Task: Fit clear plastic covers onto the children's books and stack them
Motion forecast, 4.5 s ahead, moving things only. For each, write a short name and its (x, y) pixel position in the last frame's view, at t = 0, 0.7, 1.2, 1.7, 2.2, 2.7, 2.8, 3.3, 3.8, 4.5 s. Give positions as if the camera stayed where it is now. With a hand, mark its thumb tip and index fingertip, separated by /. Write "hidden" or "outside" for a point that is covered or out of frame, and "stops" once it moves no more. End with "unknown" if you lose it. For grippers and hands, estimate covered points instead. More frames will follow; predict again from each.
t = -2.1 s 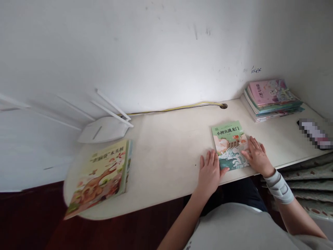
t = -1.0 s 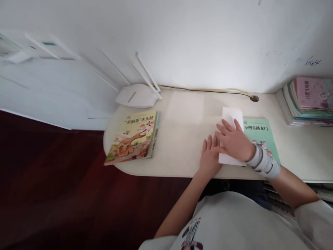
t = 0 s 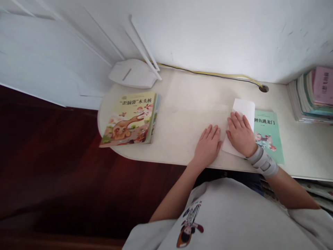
clear plastic book cover: (219, 128) (220, 129) (220, 128) (219, 125) (216, 121) (216, 121) (215, 122) (223, 127) (226, 128) (227, 128)
left hand: (221, 141)/(220, 129) (226, 155)/(228, 156) (224, 148)/(230, 142) (222, 148)/(225, 147) (223, 147)/(228, 146) (222, 146)/(230, 147) (222, 146)/(231, 146) (223, 147)/(229, 146) (225, 145)/(229, 129) (226, 146)/(229, 130)
right hand: (228, 130)/(227, 118) (235, 131)/(232, 120) (237, 130)/(234, 120) (236, 131)/(236, 119) (235, 132)/(235, 121) (232, 134)/(231, 124) (232, 136)/(229, 126) (234, 119)/(235, 106) (236, 120)/(237, 114) (235, 116)/(236, 105)

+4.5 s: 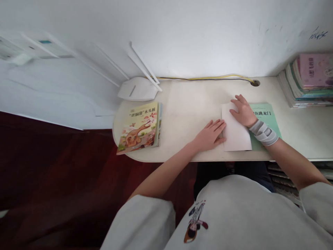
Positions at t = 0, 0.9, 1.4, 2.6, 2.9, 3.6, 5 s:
green children's book with carp cover: (250, 127) (248, 127) (249, 127) (244, 128) (244, 129) (256, 135) (243, 130)
clear plastic book cover: (226, 124) (229, 123) (231, 124) (228, 127) (228, 126) (245, 129) (240, 122)
left hand: (225, 139)/(226, 124) (239, 152)/(244, 139) (242, 153)/(247, 141) (240, 153)/(244, 144) (225, 143)/(219, 131) (248, 113)/(248, 94) (220, 110)/(220, 112)
right hand: (230, 111)/(230, 101) (232, 118)/(231, 102) (234, 120)/(230, 110) (229, 119)/(229, 108) (227, 119)/(228, 108) (253, 131)/(246, 119) (264, 109)/(265, 101)

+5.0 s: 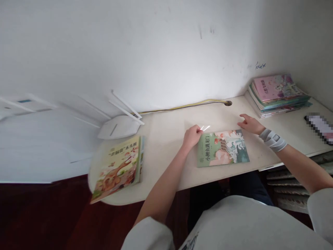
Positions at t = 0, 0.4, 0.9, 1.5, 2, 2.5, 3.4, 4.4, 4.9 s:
green children's book with carp cover: (223, 148) (223, 148) (222, 144) (224, 146) (223, 145) (222, 145) (225, 146) (244, 140) (293, 104)
clear plastic book cover: (222, 139) (218, 138) (214, 135) (217, 141) (218, 144) (215, 146) (222, 144) (287, 127) outside
left hand: (201, 132)/(201, 134) (199, 132)/(199, 125) (224, 152)/(222, 134) (204, 140)/(200, 133) (200, 138)/(196, 135) (203, 135)/(201, 127) (206, 132)/(203, 138) (210, 152)/(210, 150) (222, 133)/(218, 128)
right hand: (239, 124)/(239, 116) (236, 121)/(232, 114) (209, 157)/(210, 137) (232, 134)/(232, 126) (233, 131)/(234, 126) (238, 126)/(240, 126) (233, 126)/(236, 126) (246, 139)/(246, 135) (267, 125)/(265, 115)

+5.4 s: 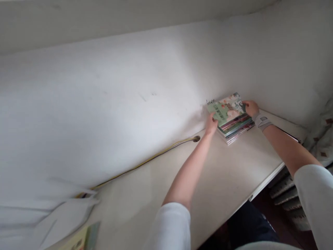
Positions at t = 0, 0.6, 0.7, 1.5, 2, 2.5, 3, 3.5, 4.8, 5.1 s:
green children's book with carp cover: (227, 110) (226, 114) (225, 115) (223, 117) stops
yellow children's book with tree stump cover: (73, 241) (73, 241) (73, 241) (73, 241) (73, 241) outside outside (156, 210) (169, 203) (157, 208)
clear plastic book cover: (227, 110) (226, 114) (225, 115) (223, 117) stops
clear plastic book cover: hidden hidden hidden (184, 178) (192, 190) (205, 183) stops
left hand: (217, 120)/(215, 111) (212, 126)/(209, 120) (204, 139)/(201, 132) (165, 190)/(169, 184) (154, 208)/(164, 197) outside outside (133, 226)/(143, 210) (156, 217)/(151, 203) (167, 233)/(152, 207)
right hand: (245, 104)/(241, 103) (237, 109)/(239, 104) (228, 119)/(228, 112) (200, 170)/(196, 163) (208, 172)/(204, 161) (214, 184)/(209, 173) (208, 218)/(200, 197) (205, 217)/(199, 196) (200, 214)/(197, 193) (200, 213)/(196, 194)

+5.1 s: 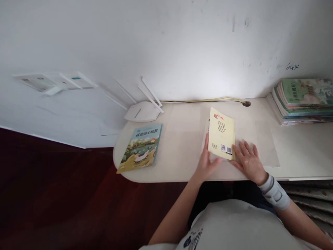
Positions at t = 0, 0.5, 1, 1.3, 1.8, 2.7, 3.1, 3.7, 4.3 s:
yellow children's book with tree stump cover: (221, 134) (232, 137) (225, 137) (225, 138) (224, 144) (228, 138) (228, 137) (229, 137) (231, 138)
clear plastic book cover: (250, 142) (250, 142) (250, 142) (264, 138) (266, 140) (265, 136) (265, 137) (265, 136) (270, 138)
left hand: (219, 154)/(207, 133) (249, 154)/(259, 147) (252, 156)/(258, 152) (253, 157)/(260, 152) (253, 160)/(258, 153) (258, 155)/(263, 149) (256, 156)/(260, 151) (257, 156)/(262, 150) (259, 156)/(263, 151)
right hand: (232, 160)/(233, 146) (256, 156)/(259, 143) (260, 153)/(261, 142) (266, 153)/(263, 140) (267, 153)/(267, 146) (267, 154)/(265, 145) (266, 153)/(264, 145) (271, 153)/(266, 145) (269, 152)/(264, 145)

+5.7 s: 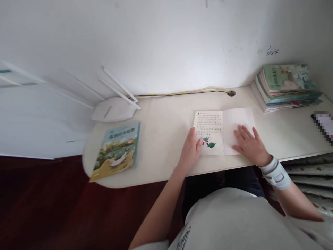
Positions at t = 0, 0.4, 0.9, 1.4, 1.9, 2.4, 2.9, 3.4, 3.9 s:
yellow children's book with tree stump cover: (223, 132) (222, 132) (227, 131) (226, 133) (228, 132) (229, 135) (229, 134) (231, 134) (238, 130)
clear plastic book cover: (245, 129) (248, 130) (248, 128) (251, 128) (251, 128) (251, 128) (251, 128) (228, 131) (218, 130)
left hand: (201, 140)/(195, 127) (202, 143)/(194, 128) (204, 144)/(197, 135) (203, 145)/(198, 137) (203, 146)/(198, 136) (200, 145)/(199, 136) (199, 144)/(200, 137) (198, 130)/(201, 131) (237, 142)/(236, 128)
right hand: (235, 144)/(236, 131) (229, 148)/(227, 132) (227, 146)/(227, 129) (216, 152)/(214, 133) (217, 154)/(215, 135) (220, 153)/(218, 135) (233, 150)/(231, 132) (236, 149)/(235, 132) (261, 125)/(243, 120)

